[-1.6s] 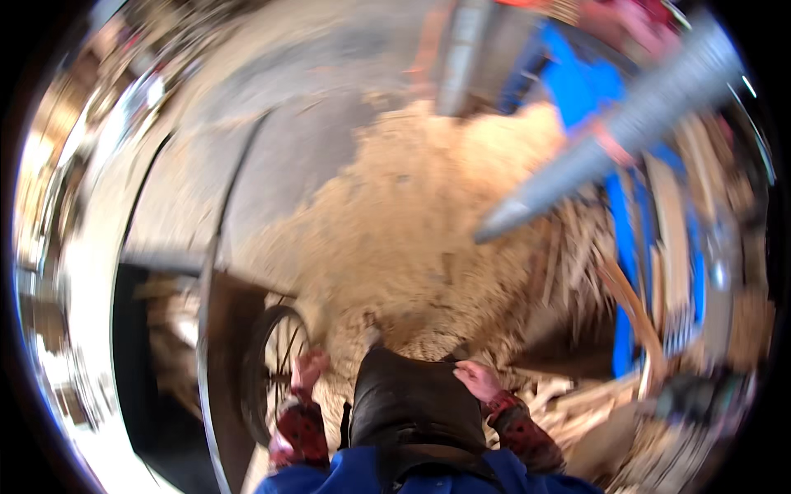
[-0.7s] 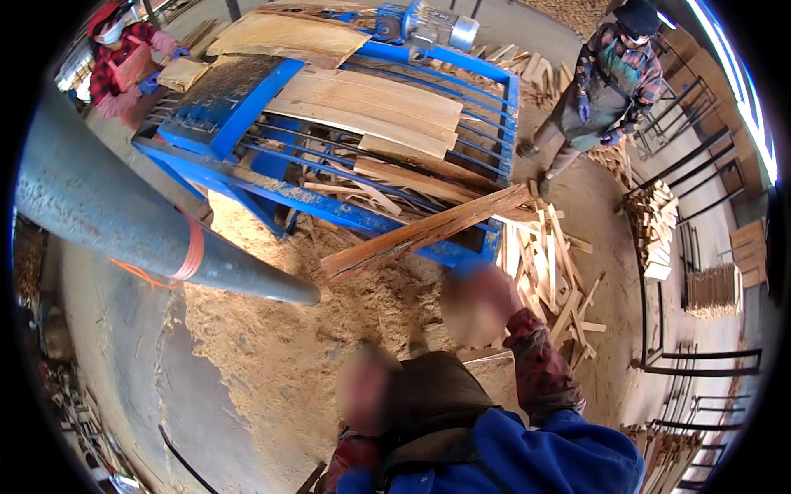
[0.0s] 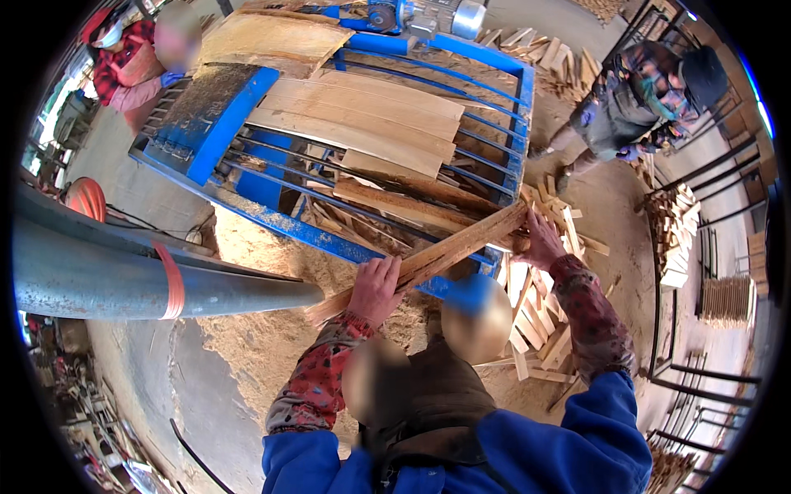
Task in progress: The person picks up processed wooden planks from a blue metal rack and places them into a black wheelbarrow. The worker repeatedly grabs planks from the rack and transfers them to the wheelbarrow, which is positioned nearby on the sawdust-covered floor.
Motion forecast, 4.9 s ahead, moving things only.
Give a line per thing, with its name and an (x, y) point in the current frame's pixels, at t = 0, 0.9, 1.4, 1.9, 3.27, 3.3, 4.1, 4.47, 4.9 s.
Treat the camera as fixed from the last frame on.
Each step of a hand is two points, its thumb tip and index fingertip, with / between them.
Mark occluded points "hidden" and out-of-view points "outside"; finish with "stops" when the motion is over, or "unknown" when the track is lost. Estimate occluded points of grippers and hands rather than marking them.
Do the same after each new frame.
reddish bark-edged plank: (423, 263) (338, 294) (363, 307) (333, 298) (355, 301) (354, 300) (360, 303) (349, 296) (349, 294)
pair of long wooden edge strips: (414, 195) (478, 244) (393, 263) (359, 288) (364, 272) (364, 271) (374, 266) (361, 263) (359, 251)
dark bark-covered strip: hidden hidden hidden hidden (572, 277) (559, 265) (363, 278) (352, 274) (353, 266)
left hand: (402, 295)/(396, 259) (369, 307)/(357, 286) (377, 310)/(377, 305) (387, 320)/(384, 307) (398, 328)/(398, 315) (398, 328)/(398, 316) (395, 328)/(392, 315) (386, 320)/(384, 312) (392, 311)/(387, 302)
right hand: (514, 264)/(529, 206) (553, 347)/(559, 298) (456, 374)/(473, 327) (440, 369)/(441, 352) (579, 304)/(584, 283) (565, 303)/(571, 280) (399, 316)/(396, 289) (443, 237)/(440, 219) (447, 114)/(461, 102)

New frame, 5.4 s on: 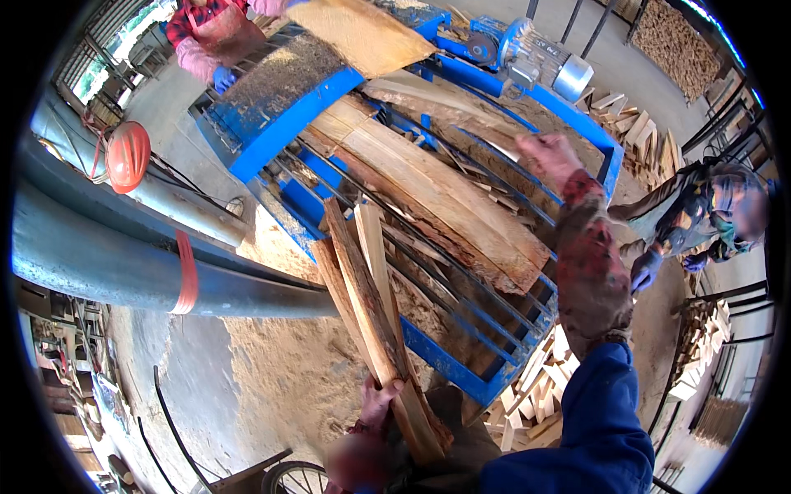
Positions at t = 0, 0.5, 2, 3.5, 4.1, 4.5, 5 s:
reddish bark-edged plank: (366, 343) (367, 348) (380, 374) (356, 381) (350, 384) (343, 383) (299, 407)
pair of long wooden edge strips: (389, 309) (384, 313) (381, 329) (364, 358) (356, 360) (355, 363) (317, 382)
dark bark-covered strip: (371, 315) (370, 321) (360, 319) (349, 346) (341, 349) (337, 349) (299, 369)
pale curved edge strip: (451, 114) (420, 283) (355, 348) (328, 365) (314, 374) (317, 362) (290, 384)
pair of thin wooden offcuts: hidden hidden hidden (574, 398) (535, 383) (599, 449) (482, 430)
left hand: (397, 383)/(396, 369) (392, 378)/(396, 365) (367, 380)/(375, 361) (336, 415)/(340, 401) (336, 426)/(337, 407) (332, 423)/(333, 399) (299, 446)/(305, 423)
right hand: (518, 142)/(527, 161) (510, 400)/(498, 393) (564, 352)/(570, 347) (587, 385)/(582, 377) (585, 388)/(580, 387) (612, 451)/(615, 439) (497, 427)/(498, 413)

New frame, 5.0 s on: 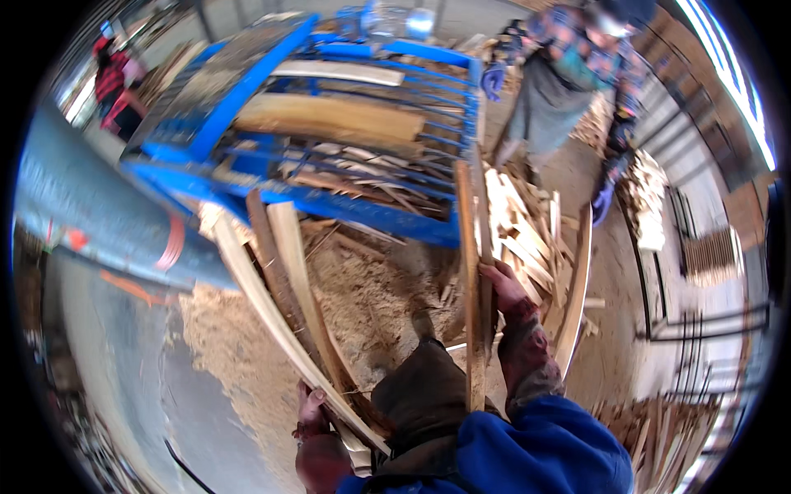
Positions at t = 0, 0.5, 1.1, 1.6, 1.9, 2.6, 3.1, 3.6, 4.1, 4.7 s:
reddish bark-edged plank: (303, 346) (277, 347) (250, 419) outside outside hidden hidden hidden hidden hidden
pair of long wooden edge strips: (309, 309) (292, 297) (234, 398) outside outside hidden hidden hidden hidden hidden
dark bark-covered strip: (288, 303) (280, 301) (234, 398) outside outside hidden hidden hidden hidden hidden
pale curved edge strip: (287, 340) (275, 332) (245, 409) outside outside hidden hidden hidden hidden hidden
pair of thin wooden offcuts: (475, 282) (386, 257) (230, 380) outside outside hidden hidden hidden hidden hidden
narrow yellowish wood strip: hidden hidden hidden hidden (451, 367) (451, 367) (451, 367) (451, 367) (467, 387) (456, 365)
left hand: (320, 386)/(317, 369) (326, 396)/(311, 371) (308, 434)/(291, 420) outside outside outside (357, 483)/(357, 479) (346, 464)/(346, 461) (386, 425)/(385, 421) (390, 418)/(388, 414)
right hand: (484, 266)/(478, 262) (416, 321)/(404, 302) (292, 401)/(282, 375) outside outside outside (421, 404)/(425, 401) (461, 416)/(464, 419) (442, 379)/(455, 373) (427, 358)/(435, 344)

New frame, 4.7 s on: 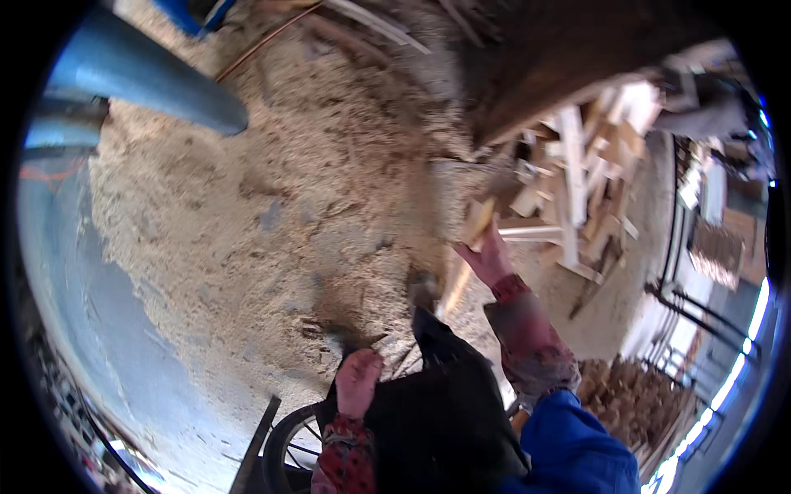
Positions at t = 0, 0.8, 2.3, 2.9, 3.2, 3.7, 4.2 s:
narrow yellowish wood strip: (467, 253) (350, 258) hidden hidden hidden hidden hidden
left hand: (378, 363)/(373, 353) (333, 491)/(293, 467) outside (175, 488)/(163, 467) (333, 492)/(338, 481) (226, 339)/(243, 331) unknown
right hand: (459, 246)/(478, 219) outside/(616, 382) (390, 446)/(401, 429) (503, 444)/(501, 432) (583, 382)/(570, 371) unknown

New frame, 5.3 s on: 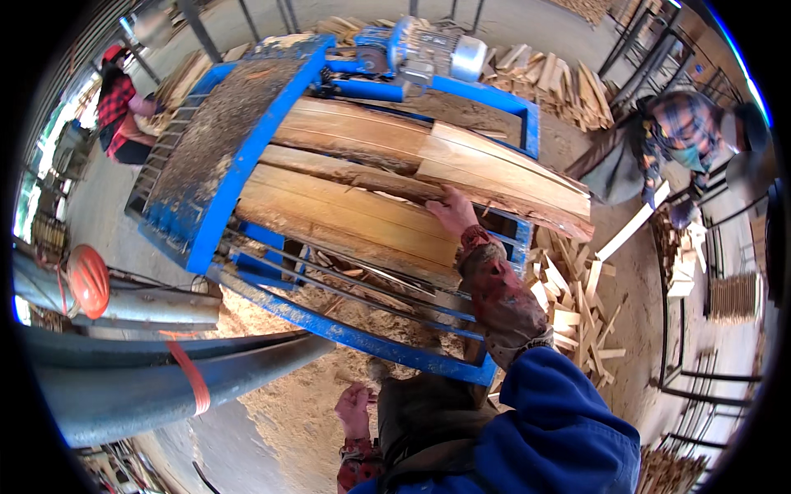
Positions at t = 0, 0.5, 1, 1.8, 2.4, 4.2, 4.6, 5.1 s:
thick reddish bark slab: (507, 206) (503, 208) (620, 202) (408, 292) (339, 321) (353, 333) (341, 336) (344, 342)
tan bark-edged strip: (346, 148) (346, 148) (346, 148) (346, 148) hidden (336, 296) (320, 325) (333, 333)
left hand: (363, 391)/(362, 386) (358, 389)/(356, 385) (381, 369)/(376, 361) (442, 355)/(445, 338) (371, 337)/(373, 333) (360, 344)/(368, 335) (355, 349)/(366, 333) (362, 347)/(365, 336)
right hand: (434, 203)/(445, 188) (557, 214)/(550, 215) (673, 206)/(668, 196) (463, 271)/(459, 260) (465, 186)/(466, 184) (447, 364)/(454, 355) (428, 390)/(445, 373) (453, 323)/(453, 308)

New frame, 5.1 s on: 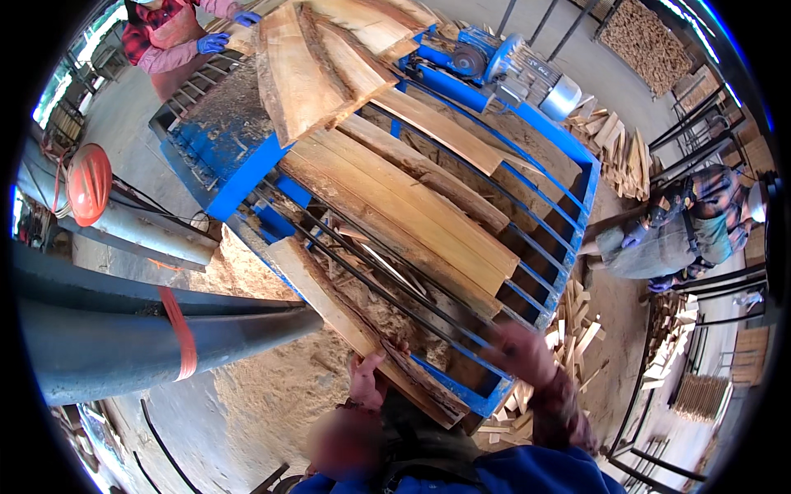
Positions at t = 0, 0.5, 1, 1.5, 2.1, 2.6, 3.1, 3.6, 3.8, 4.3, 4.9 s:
thick reddish bark slab: (365, 340) (363, 336) (364, 334) (364, 353) (351, 344) (362, 334) (352, 340) (372, 317) (391, 325) (472, 399) (473, 480)
tan bark-edged strip: (355, 327) (352, 326) (353, 327) (354, 350) (343, 345) (354, 339) (347, 344) (350, 314) (364, 309) (453, 368) (470, 469)
rough brown edge strip: (423, 170) (423, 168) (462, 213) (351, 333) (336, 333) (341, 334) (330, 340) (327, 308) (345, 303) (442, 361) (468, 460)
left hand: (383, 350)/(387, 339) (381, 352)/(387, 340) (387, 353)/(392, 339) (347, 354)/(382, 340) (338, 353)/(372, 341) (340, 360)/(360, 340) (346, 369)/(351, 353) (352, 360)/(360, 337) (362, 371)/(373, 342) (422, 447)/(433, 419) (444, 493)/(446, 482)
right hand: (487, 353)/(492, 338) (492, 214)/(501, 209) (547, 282)/(547, 285) (441, 410)/(451, 405) (421, 425)/(425, 394) (423, 425)/(423, 395) (413, 435)/(414, 405) (391, 436)/(418, 402) (374, 439)/(411, 408) (375, 466)/(417, 458) outside

